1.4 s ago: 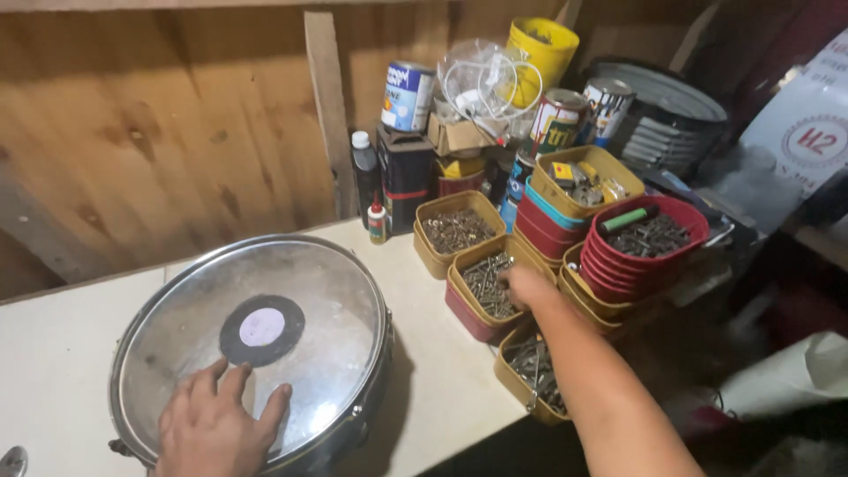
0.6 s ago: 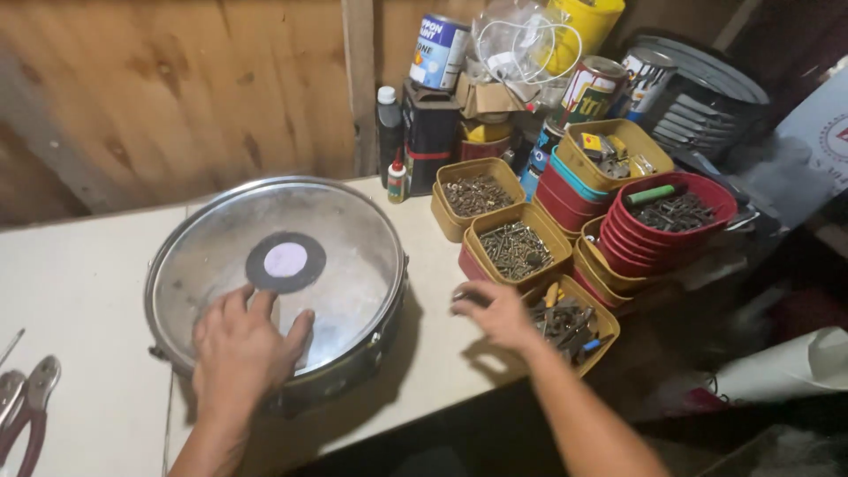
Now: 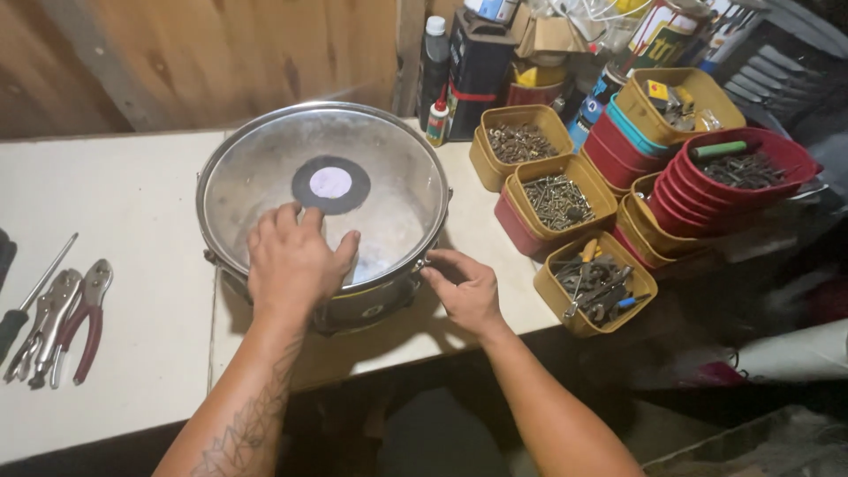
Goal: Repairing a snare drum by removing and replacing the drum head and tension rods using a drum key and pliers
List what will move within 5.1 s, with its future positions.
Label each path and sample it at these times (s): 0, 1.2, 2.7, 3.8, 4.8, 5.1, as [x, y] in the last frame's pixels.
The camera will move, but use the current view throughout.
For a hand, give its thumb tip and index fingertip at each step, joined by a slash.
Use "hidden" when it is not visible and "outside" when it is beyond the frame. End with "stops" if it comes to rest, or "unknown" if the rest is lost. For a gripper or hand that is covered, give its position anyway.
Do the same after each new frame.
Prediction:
snare drum with clear head: [326, 212] [326, 212] [326, 212] [326, 212] [326, 212] [319, 228]
left hand: [353, 238]/[319, 223] [353, 237]/[318, 223] [353, 238]/[318, 221] [354, 238]/[318, 220] [304, 305]/[286, 278] [305, 302]/[284, 275]
right hand: [423, 271]/[427, 253] [424, 271]/[429, 255] [430, 276]/[432, 261] [571, 246]/[582, 251] [410, 302]/[421, 298] [384, 304]/[376, 310]

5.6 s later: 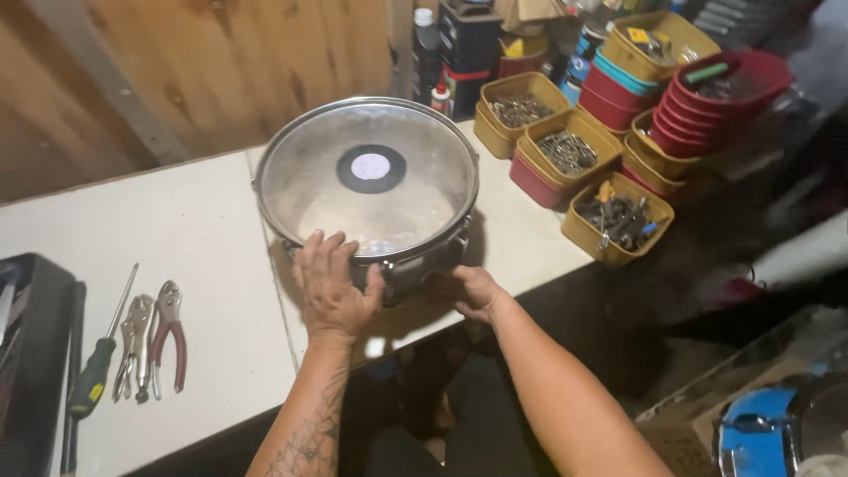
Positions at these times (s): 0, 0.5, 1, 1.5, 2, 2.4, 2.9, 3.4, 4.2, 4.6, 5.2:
snare drum with clear head: [368, 199] [371, 195] [382, 191] [385, 187] [378, 186] [377, 190] [377, 190] [374, 195] stops
left hand: [376, 269]/[356, 249] [378, 265]/[358, 247] [374, 255]/[363, 245] [377, 248]/[368, 241] [377, 247]/[368, 234] [381, 251]/[371, 238] [377, 250]/[369, 236] [354, 253]/[358, 251] [372, 229]/[352, 248] [430, 220]/[398, 206] [432, 217]/[400, 208]
right hand: [440, 274]/[429, 272] [436, 275]/[428, 271] [441, 270]/[431, 273] [440, 267]/[426, 267] [445, 254]/[432, 258] [444, 250]/[427, 248] [443, 253]/[426, 247] [433, 267]/[416, 263] [437, 276]/[424, 268] [429, 270]/[420, 267] [429, 276]/[415, 271]

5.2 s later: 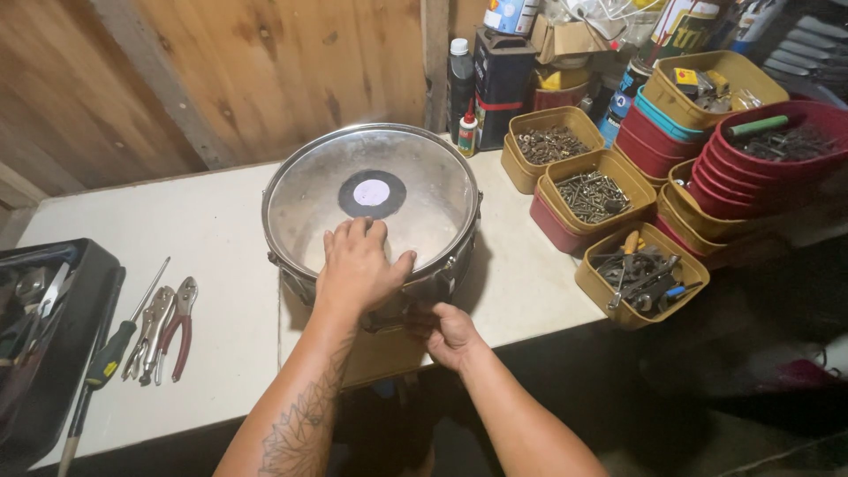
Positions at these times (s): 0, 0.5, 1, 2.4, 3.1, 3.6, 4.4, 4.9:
right hand: [418, 308]/[408, 300] [418, 306]/[413, 303] [419, 303]/[412, 298] [413, 298]/[420, 292] [415, 302]/[419, 299] [410, 298]/[423, 299] [426, 300]/[428, 303] [425, 307]/[427, 311]

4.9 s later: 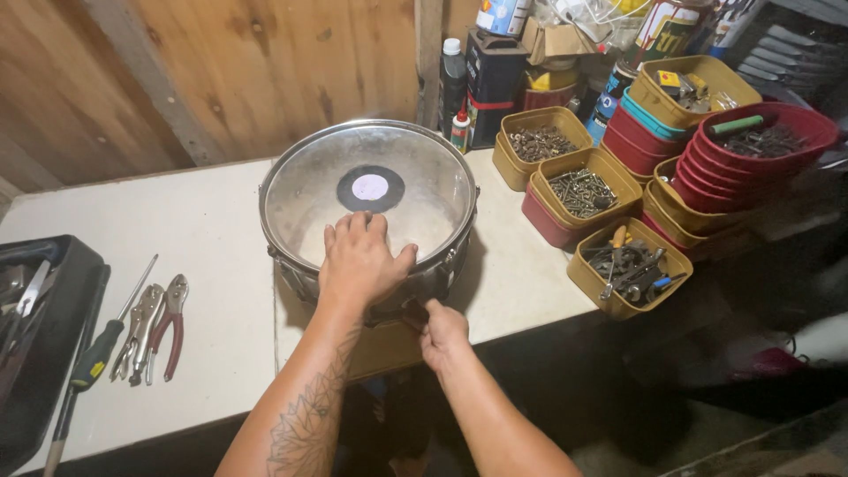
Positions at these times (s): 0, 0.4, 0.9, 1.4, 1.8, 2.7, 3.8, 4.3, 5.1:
snare drum with clear head: [368, 221] [370, 221] [374, 222] [374, 222] [374, 221] [375, 222] [381, 264] stops
round white logo sticker: hidden hidden hidden hidden hidden [415, 325] [388, 252] [376, 222] [376, 222]
left hand: [413, 250]/[383, 234] [413, 251]/[384, 235] [412, 251]/[384, 237] [411, 252]/[382, 235] [411, 252]/[382, 235] [407, 248]/[380, 235] [385, 273]/[379, 265] [366, 219]/[357, 221] [366, 215]/[360, 225]
right hand: [424, 300]/[426, 305] [415, 297]/[421, 303] [422, 309]/[424, 316] [425, 295]/[418, 301] [411, 306]/[417, 306] [422, 335]/[434, 345] [387, 259]/[406, 271] [387, 210]/[393, 213] [385, 222]/[396, 229]

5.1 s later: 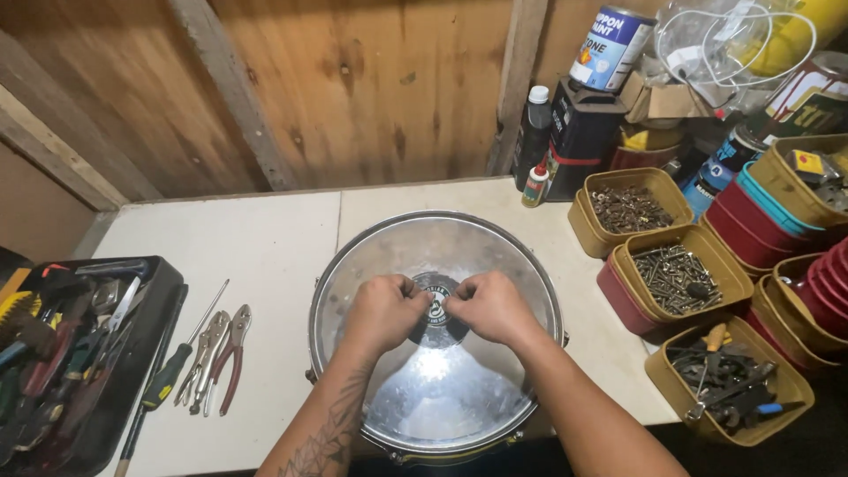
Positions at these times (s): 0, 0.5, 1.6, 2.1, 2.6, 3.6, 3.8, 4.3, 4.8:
left hand: [426, 298]/[419, 304] [431, 296]/[420, 303] [431, 299]/[419, 303] [429, 313]/[427, 309] [427, 316]/[428, 288] [451, 325]/[445, 299] [456, 348]/[451, 315] [418, 340]/[420, 313] [451, 337]/[448, 306]
right hand: [445, 305]/[455, 310] [445, 309]/[455, 317] [446, 311]/[458, 317] [448, 313]/[443, 307] [444, 317]/[442, 286] [478, 324]/[463, 298] [481, 324]/[464, 297] [484, 326]/[468, 303] [499, 318]/[492, 307]

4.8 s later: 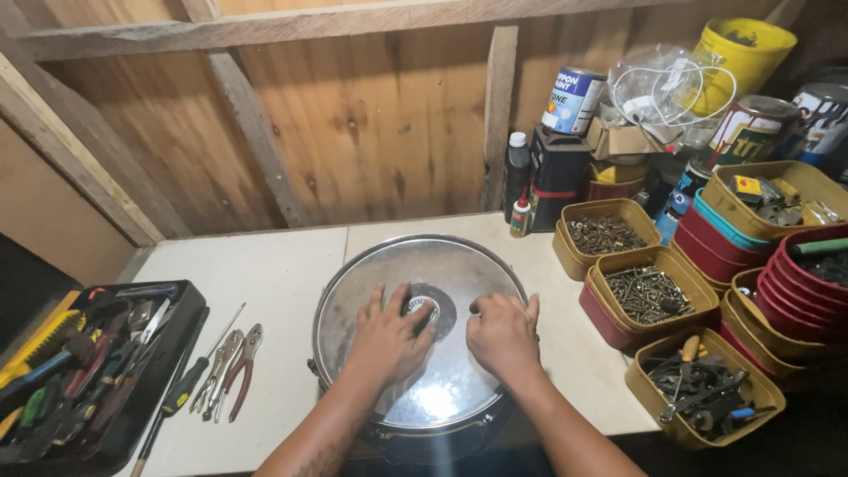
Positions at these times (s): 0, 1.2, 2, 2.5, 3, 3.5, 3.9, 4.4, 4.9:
left hand: [431, 331]/[431, 308] [429, 335]/[429, 317] [437, 291]/[412, 273] [431, 318]/[406, 286] [423, 296]/[404, 279] [444, 306]/[410, 274] [332, 281]/[333, 277] outside [138, 466]/[138, 461]
right hand: [477, 319]/[472, 312] [477, 325]/[472, 313] [475, 330]/[472, 315] [480, 328]/[474, 314] [480, 330]/[476, 315] [478, 327]/[477, 311] [459, 332]/[454, 308] [415, 354]/[410, 313] [406, 351]/[419, 307]

